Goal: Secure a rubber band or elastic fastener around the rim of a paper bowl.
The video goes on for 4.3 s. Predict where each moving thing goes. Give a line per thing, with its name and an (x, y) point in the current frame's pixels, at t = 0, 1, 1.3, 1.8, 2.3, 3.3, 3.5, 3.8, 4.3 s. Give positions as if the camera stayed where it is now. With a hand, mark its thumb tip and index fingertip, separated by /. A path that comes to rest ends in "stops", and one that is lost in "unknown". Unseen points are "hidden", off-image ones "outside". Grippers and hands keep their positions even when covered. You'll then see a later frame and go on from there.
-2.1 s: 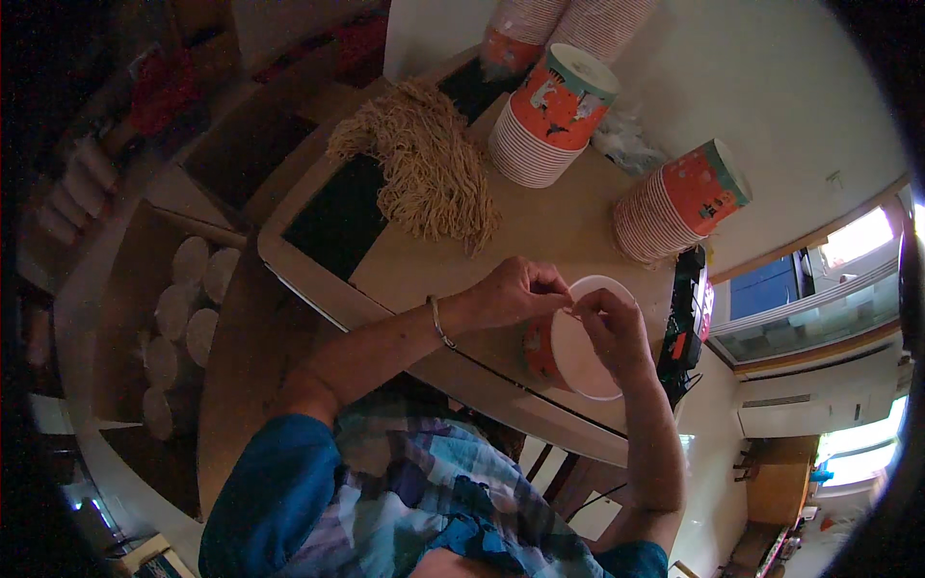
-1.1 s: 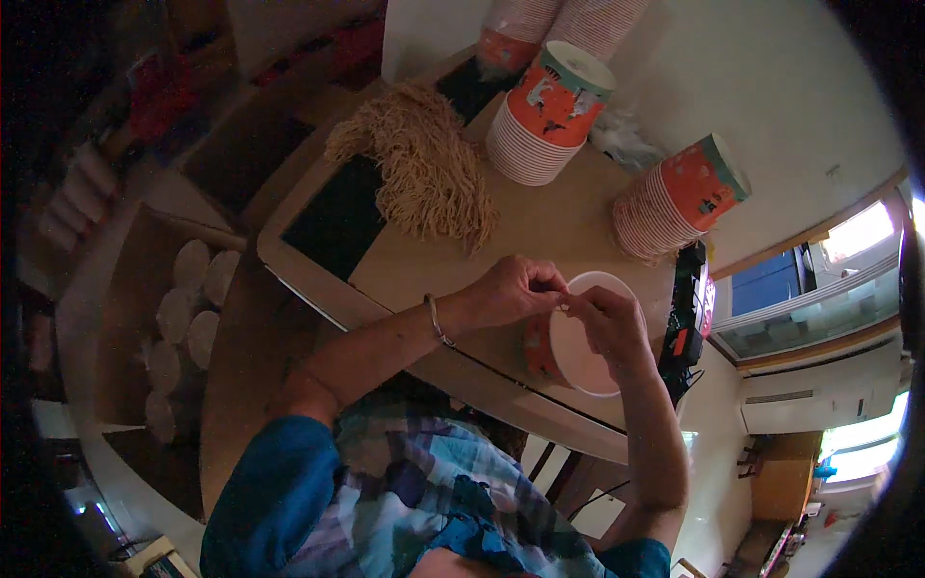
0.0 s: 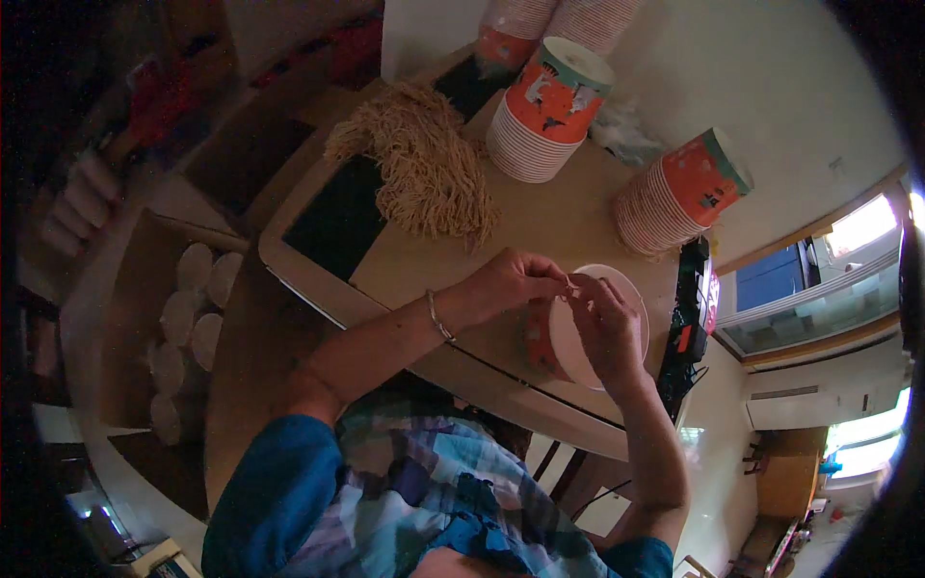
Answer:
left hand: (561, 288)/(566, 291) (562, 296)/(563, 295) (560, 294)/(560, 293) (550, 301)/(548, 292) (547, 303)/(540, 294) (551, 302)/(549, 292) (550, 300)/(549, 290) (547, 303)/(550, 294) (552, 296)/(565, 278)
right hand: (573, 297)/(575, 276) (580, 300)/(581, 297) (576, 305)/(575, 303) (576, 301)/(574, 298) (578, 301)/(578, 299) (569, 301)/(569, 297) (572, 302)/(572, 298) stops

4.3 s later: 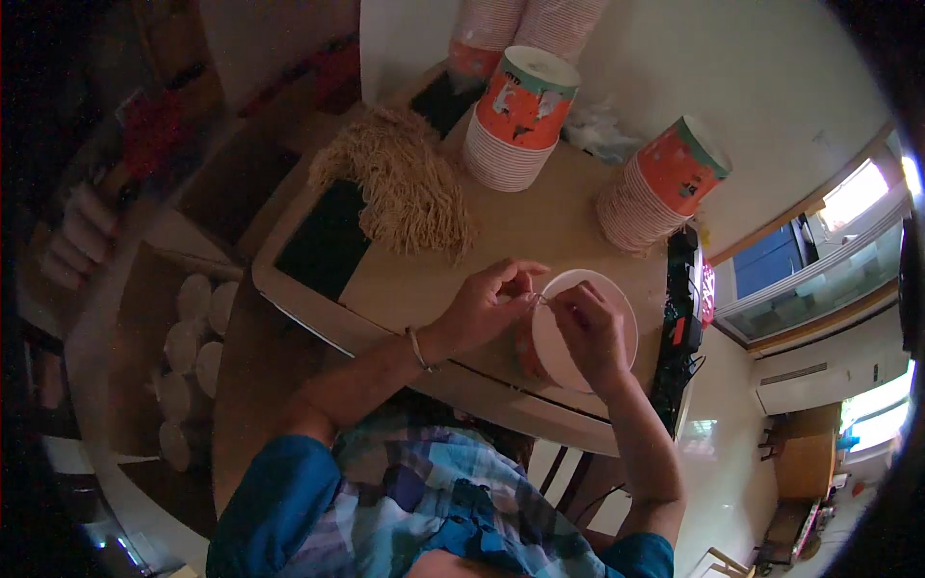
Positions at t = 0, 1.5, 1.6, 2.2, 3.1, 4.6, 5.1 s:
left hand: (535, 299)/(546, 281) (535, 306)/(535, 296) (534, 306)/(535, 296) (532, 306)/(534, 295) (533, 304)/(535, 296) (518, 300)/(520, 295) (541, 304)/(538, 297)

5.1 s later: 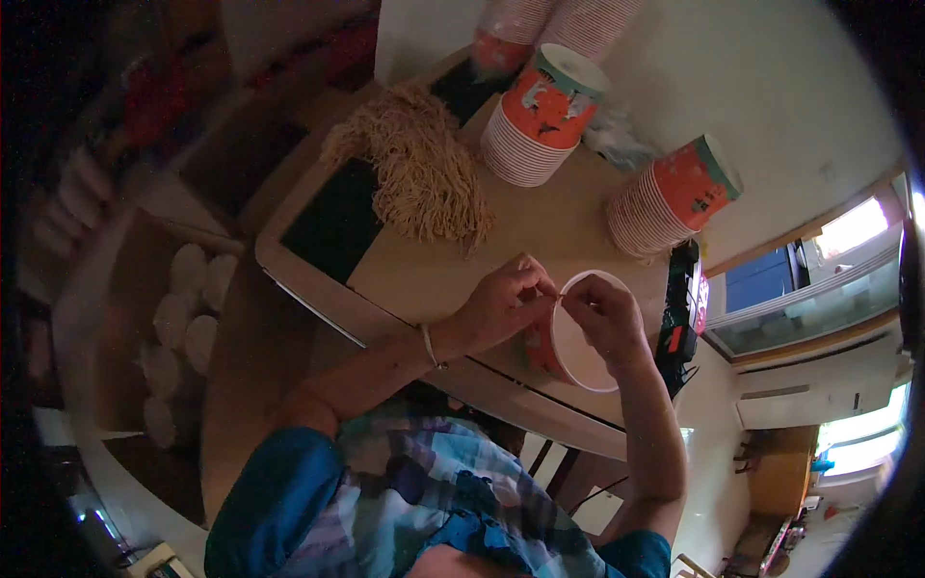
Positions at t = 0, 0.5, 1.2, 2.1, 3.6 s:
thin tan elastic string: (558, 298) (558, 303) (562, 301) (569, 297) (578, 305)
right hand: (567, 304)/(568, 303) (566, 299)/(567, 305) (565, 302)/(572, 307) (592, 301)/(590, 308) (603, 311)/(601, 311)

